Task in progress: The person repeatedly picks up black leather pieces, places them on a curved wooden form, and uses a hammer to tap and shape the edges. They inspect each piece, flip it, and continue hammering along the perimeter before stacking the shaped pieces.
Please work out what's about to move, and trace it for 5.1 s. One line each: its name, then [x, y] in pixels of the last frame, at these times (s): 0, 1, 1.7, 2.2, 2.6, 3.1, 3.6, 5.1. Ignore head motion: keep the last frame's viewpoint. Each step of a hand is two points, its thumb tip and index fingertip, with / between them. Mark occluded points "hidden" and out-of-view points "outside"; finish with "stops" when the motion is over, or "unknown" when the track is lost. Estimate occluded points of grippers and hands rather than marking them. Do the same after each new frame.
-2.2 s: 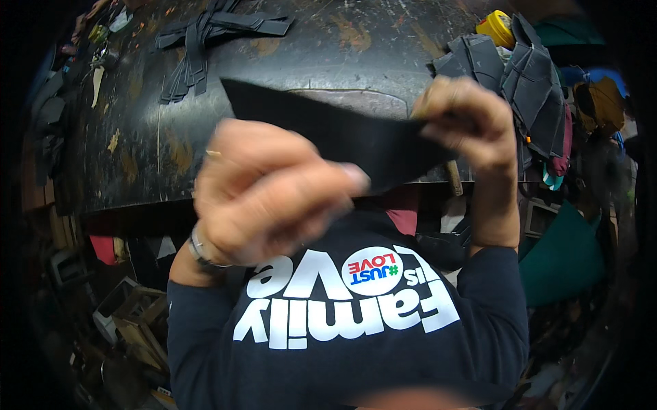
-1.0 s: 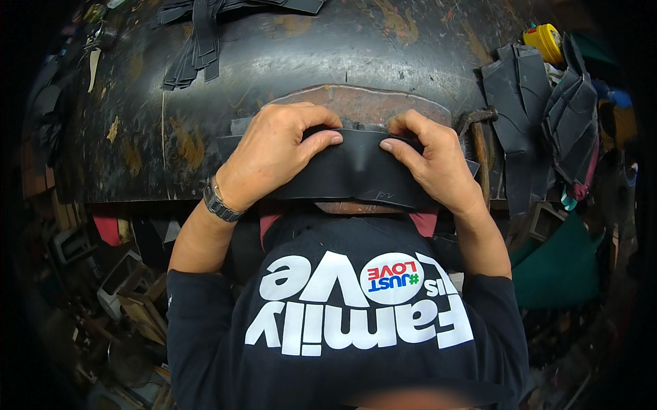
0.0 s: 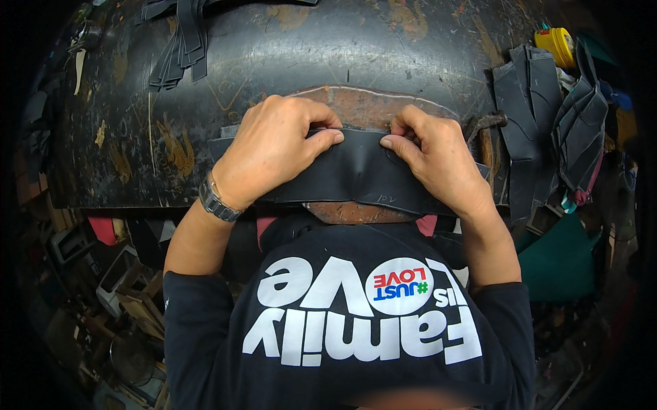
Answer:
black leather piece with green lining: [357, 167] [344, 207] [343, 190] [332, 196] [330, 190] [323, 189] [327, 187] [319, 213]
gray-black backing strip with glued edges: [359, 127] hidden [374, 123] [359, 124] [356, 108] [355, 107] [360, 101] [382, 135]
left hand: [332, 136]/[325, 126] [356, 183]/[373, 136] [322, 178]/[327, 135] [316, 176]/[330, 128] [317, 170]/[320, 120] [326, 156]/[330, 96] [330, 157]/[341, 88] [362, 153]/[372, 146]
right hand: [387, 140]/[402, 134] [376, 187]/[382, 148] [393, 198]/[379, 132] [376, 187]/[357, 148] [364, 168]/[353, 131] [374, 163]/[381, 83] [375, 130]/[387, 65] [396, 185]/[412, 162]

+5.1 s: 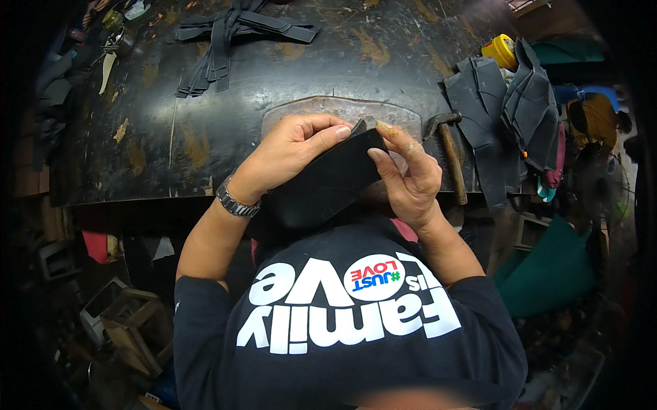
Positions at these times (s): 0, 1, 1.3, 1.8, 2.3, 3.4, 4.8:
black leather piece with green lining: [313, 190] [315, 182] [338, 175] [332, 171] [281, 119] [275, 91] [275, 91]
gray-black backing strip with glued edges: [359, 127] [360, 128] [352, 129] [336, 132] [319, 136] [225, 159] [225, 159]
gray-black backing strip with glued edges: hidden hidden hidden hidden hidden outside [380, 82]
left hand: [345, 129]/[352, 133] [345, 128]/[341, 132] [349, 144]/[348, 139] [323, 195]/[323, 159] [303, 161]/[319, 133] outside [358, 120]/[357, 101]
right hand: [372, 153]/[378, 124] [366, 148]/[376, 107] [363, 144]/[375, 103] [372, 162]/[367, 132] [418, 146]/[419, 137] [401, 170]/[400, 154] [403, 89]/[433, 58]

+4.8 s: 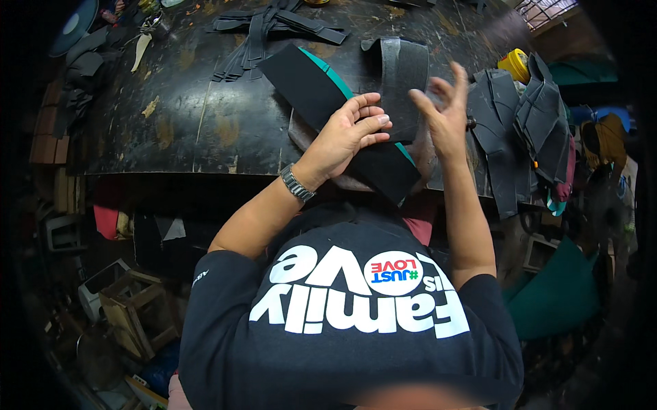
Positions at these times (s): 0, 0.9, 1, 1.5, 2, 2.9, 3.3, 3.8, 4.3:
black leather piece with green lining: [337, 82] [337, 82] [337, 82] [337, 82] [337, 82] [337, 82] [337, 82] [348, 111] [333, 96]
gray-black backing strip with glued edges: [318, 102] [318, 102] [318, 102] [318, 102] [318, 102] [318, 102] [318, 102] [342, 136] [322, 119]
gray-black backing strip with glued edges: [402, 82] [340, 114] [344, 119] [340, 127] [338, 141] [332, 121] [332, 115] [382, 77] [395, 77]
left hand: [382, 114]/[381, 100] [278, 67]/[274, 67] [271, 66]/[270, 65] [258, 78]/[256, 70] [257, 98]/[239, 70] [243, 97]/[239, 80] [244, 95]/[242, 81] [245, 97]/[242, 83] [255, 86]/[243, 64]
right hand: [423, 91]/[451, 64] [398, 150]/[390, 103] [402, 153]/[393, 107] [406, 164]/[397, 117] [413, 173]/[403, 126] [407, 150]/[401, 105] [405, 142]/[399, 102] [440, 104]/[441, 72] [339, 160]/[327, 112]

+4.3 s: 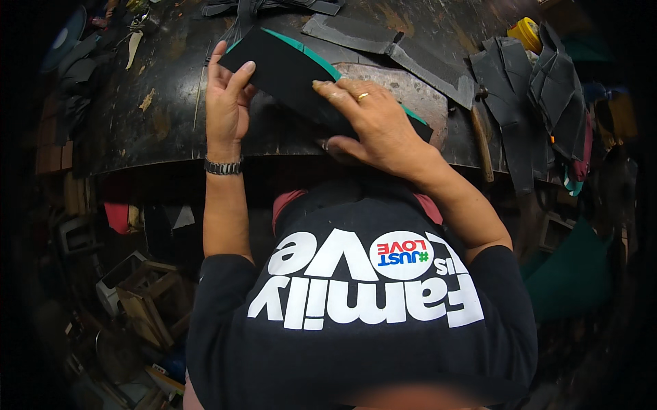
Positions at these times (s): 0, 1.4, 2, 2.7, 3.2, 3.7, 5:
black leather piece with green lining: [320, 66] [359, 120] [215, 233] [316, 119] [314, 120] [304, 123] [258, 142]
gray-black backing strip with glued edges: [308, 90] [375, 77] [492, 28] [433, 10] [366, 20] outside [336, 17]
gray-black backing strip with glued edges: [395, 47] [395, 47] [395, 47] [395, 47] [395, 47] [395, 47] [371, 118]
left hand: [245, 66]/[232, 46] [336, 122]/[319, 106] [136, 177]/[136, 179] [288, 119]/[295, 102] [292, 135]/[306, 117] [271, 138]/[287, 117] [198, 139]/[212, 121]
right hand: [341, 135]/[322, 85] [402, 71]/[390, 65] [549, 17]/[548, 16] [481, 3]/outside [394, 44]/[375, 4] [384, 15]/outside [401, 126]/[393, 119]

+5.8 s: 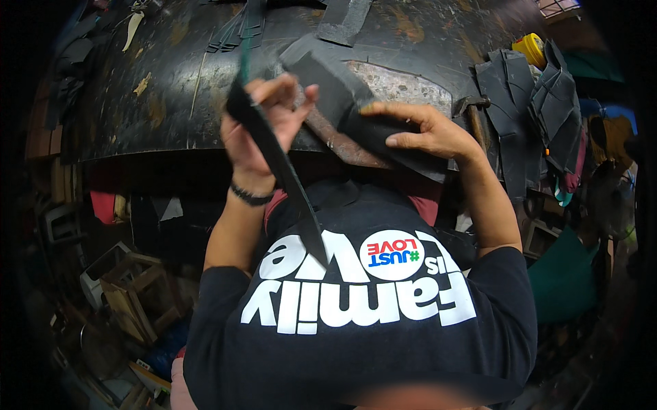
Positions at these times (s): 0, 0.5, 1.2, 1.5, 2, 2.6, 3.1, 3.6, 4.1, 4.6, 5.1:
black leather piece with green lining: [265, 143] [334, 128] [318, 137] [325, 103] [354, 145] [361, 190] [371, 183] [370, 161] [377, 161] [376, 138] [369, 139]
gray-black backing strip with glued edges: [351, 108] [387, 139] [370, 130] [373, 125] [378, 117] [378, 117] [378, 117] [370, 110] [376, 113] stops
left hand: [225, 100]/[240, 96] [293, 79]/[331, 70] [265, 95]/[303, 75] [241, 98]/[274, 80] [303, 160]/[326, 131] [269, 185]/[295, 131] [337, 163]/[333, 148] [346, 132]/[343, 120] [348, 129]/[343, 118] [353, 107]/[350, 95] [346, 112]/[343, 102]
right hand: [386, 147]/[364, 112] [417, 157]/[398, 111] [403, 141]/[390, 93] [398, 122]/[396, 75] [428, 152]/[428, 129] [400, 169]/[405, 139] [405, 170]/[410, 135] [409, 152]/[414, 116] [412, 147]/[417, 114] [412, 134]/[414, 105] [405, 139]/[407, 110]

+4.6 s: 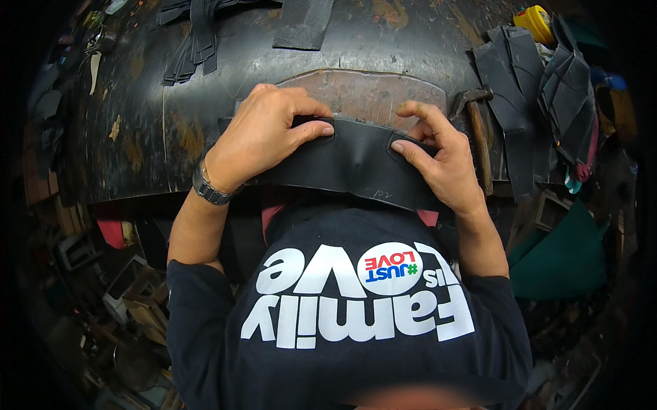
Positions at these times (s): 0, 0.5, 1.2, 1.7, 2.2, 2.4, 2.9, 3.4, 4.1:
black leather piece with green lining: [356, 159] [350, 159] [353, 157] [345, 187] [343, 191] [333, 194] [334, 197] [337, 191] [345, 185]
gray-black backing strip with glued edges: [359, 120] [359, 120] [362, 136] [364, 149] [382, 143] [377, 143] [375, 145] [375, 141] [375, 136]
left hand: [325, 128]/[321, 112] [320, 132]/[316, 118] [322, 125]/[329, 98] [348, 160]/[359, 135] [330, 165]/[338, 142] [325, 168]/[336, 141] [333, 177]/[355, 148] [328, 177]/[352, 148] [327, 179]/[350, 158]
right hand: [399, 148]/[400, 113] [392, 151]/[393, 117] [392, 148]/[391, 106] [384, 173]/[371, 114] [451, 217]/[402, 108] [429, 213]/[398, 108] [404, 188]/[377, 121] [389, 155]/[381, 97] [413, 146]/[435, 93]

